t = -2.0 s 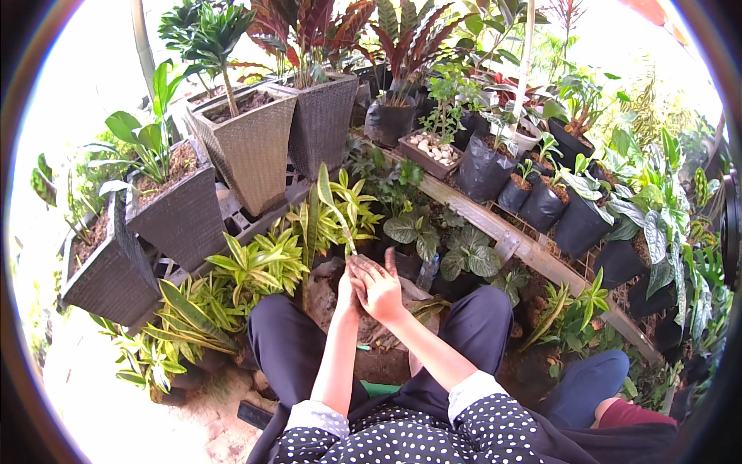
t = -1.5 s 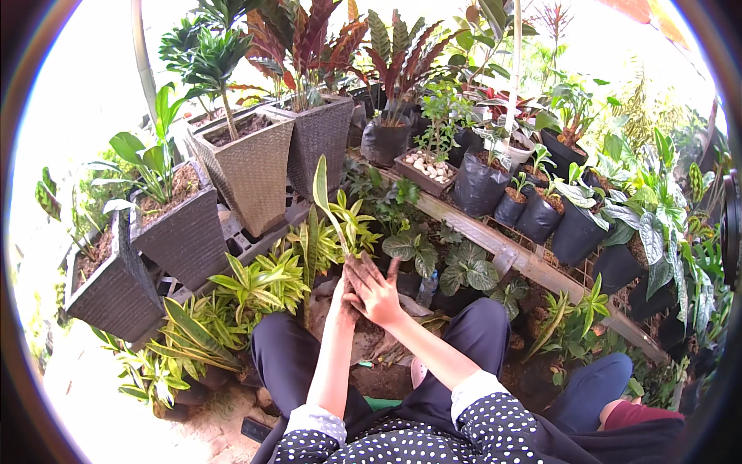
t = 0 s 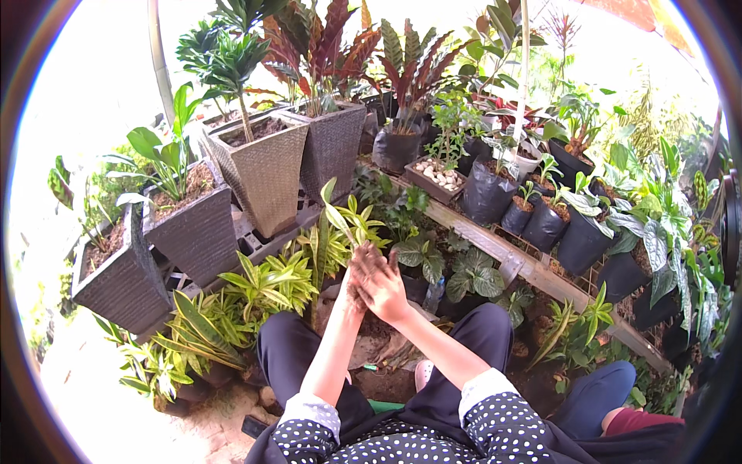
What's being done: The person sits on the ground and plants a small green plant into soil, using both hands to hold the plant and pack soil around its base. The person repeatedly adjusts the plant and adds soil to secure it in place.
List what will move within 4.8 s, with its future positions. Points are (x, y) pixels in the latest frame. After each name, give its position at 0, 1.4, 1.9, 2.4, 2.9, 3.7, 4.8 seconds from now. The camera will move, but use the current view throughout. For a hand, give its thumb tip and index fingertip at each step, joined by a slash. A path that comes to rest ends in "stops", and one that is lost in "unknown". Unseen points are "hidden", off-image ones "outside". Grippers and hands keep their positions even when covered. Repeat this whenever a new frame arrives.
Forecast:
snake plant cutting with soil ball: (350, 237) (361, 233) (356, 236) (352, 247) (356, 245) (349, 257) (357, 259)
left hand: (356, 251)/(376, 242) (355, 239)/(372, 232) (358, 240)/(376, 232) (370, 258)/(383, 246) (364, 256)/(380, 264) (350, 274)/(372, 281) (329, 282)/(348, 270)
right hand: (357, 282)/(353, 262) (367, 263)/(373, 239) (356, 280)/(346, 263) (373, 277)/(395, 239) (400, 263)/(405, 244) (394, 269)/(395, 258) (382, 284)/(363, 277)

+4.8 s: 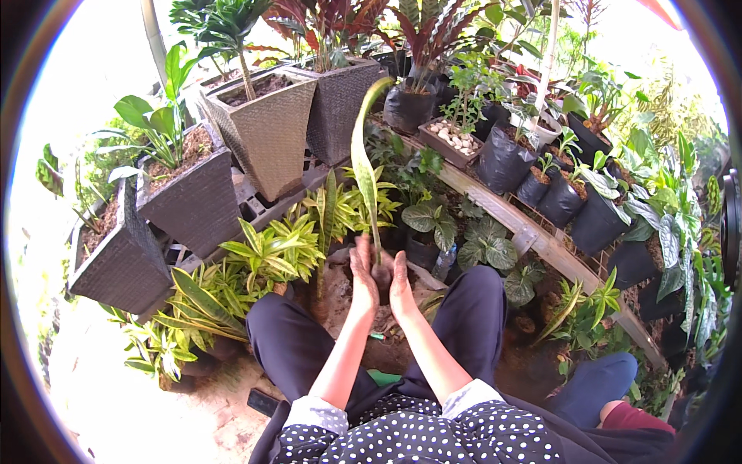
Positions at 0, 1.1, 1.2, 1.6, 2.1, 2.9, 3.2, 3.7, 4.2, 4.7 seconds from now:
snake plant cutting with soil ball: (374, 226) (432, 218) (432, 218) (415, 220) (410, 225) (384, 228) (365, 248) (337, 266) (333, 270) (333, 275)
left hand: (344, 252)/(364, 238) (366, 249)/(390, 243) (377, 250)/(400, 245) (383, 258)/(397, 253) (365, 261)/(385, 257) (361, 246)/(378, 244) (372, 255)/(379, 271) (352, 276)/(351, 279) (347, 281)/(344, 284) (346, 283)/(342, 288)
right hand: (401, 255)/(380, 245) (421, 234)/(409, 237) (427, 232)/(413, 236) (409, 250)/(401, 249) (399, 247)/(391, 247) (383, 244)/(380, 245) (395, 243)/(397, 238) (409, 281)/(407, 283) (360, 293)/(353, 287) (381, 276)/(383, 271)

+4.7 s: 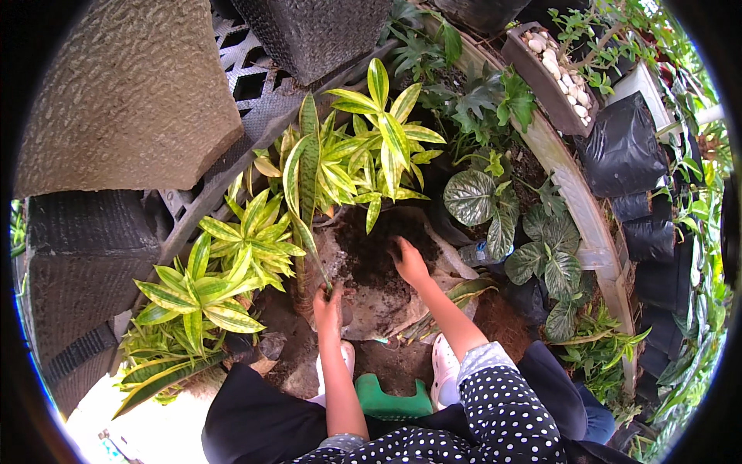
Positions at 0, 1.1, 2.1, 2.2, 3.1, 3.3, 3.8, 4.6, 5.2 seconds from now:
snake plant cutting with soil ball: (319, 264) (315, 268) (314, 267) (315, 265) (313, 268) (313, 267) (311, 271) (319, 273) (340, 331)
handful of dark soil: hidden hidden hidden hidden hidden hidden (358, 264) (376, 274) (424, 274)
left hand: (339, 284)/(333, 283) (332, 283)/(328, 281) (332, 285)/(329, 284) (333, 285)/(330, 283) (328, 288)/(323, 285) (330, 287)/(326, 286) (327, 288)/(326, 287) (338, 294)/(338, 291) (371, 357)/(379, 349)
right hand: (390, 250)/(393, 239) (379, 270)/(372, 258) (336, 251)/(328, 241) (336, 249)/(330, 240) (350, 289)/(344, 279) (348, 286)/(347, 279) (358, 279)/(352, 267) (373, 267)/(368, 256) (434, 259)/(427, 252)

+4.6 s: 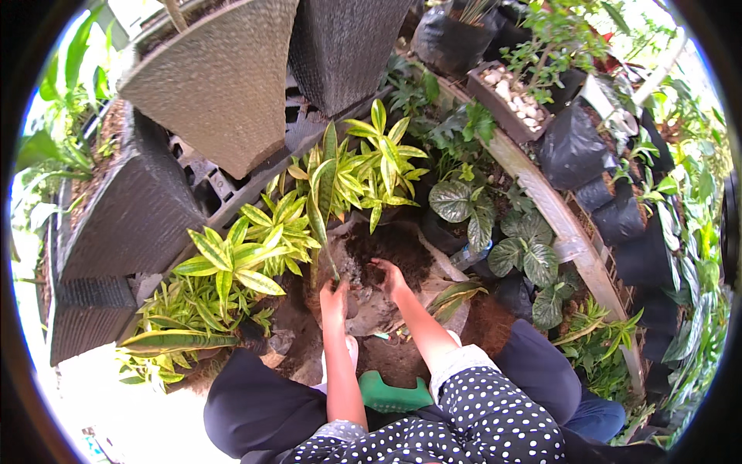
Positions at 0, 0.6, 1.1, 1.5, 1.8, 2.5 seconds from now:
snake plant cutting with soil ball: (330, 259) (350, 256) (343, 249) (345, 223) (346, 212) (338, 210)
handful of dark soil: (377, 274) (415, 254) (429, 253) (446, 252) (437, 254) (422, 258)
left hand: (345, 276)/(345, 276) (371, 283)/(377, 285) (359, 293)/(359, 282) (359, 261)/(358, 258) (356, 247)/(356, 247) (351, 236)/(352, 241)
right hand: (374, 266)/(370, 259) (421, 239)/(416, 235) (434, 252)/(433, 230) (440, 253)/(435, 236) (439, 242)/(427, 233) (425, 258)/(413, 243)

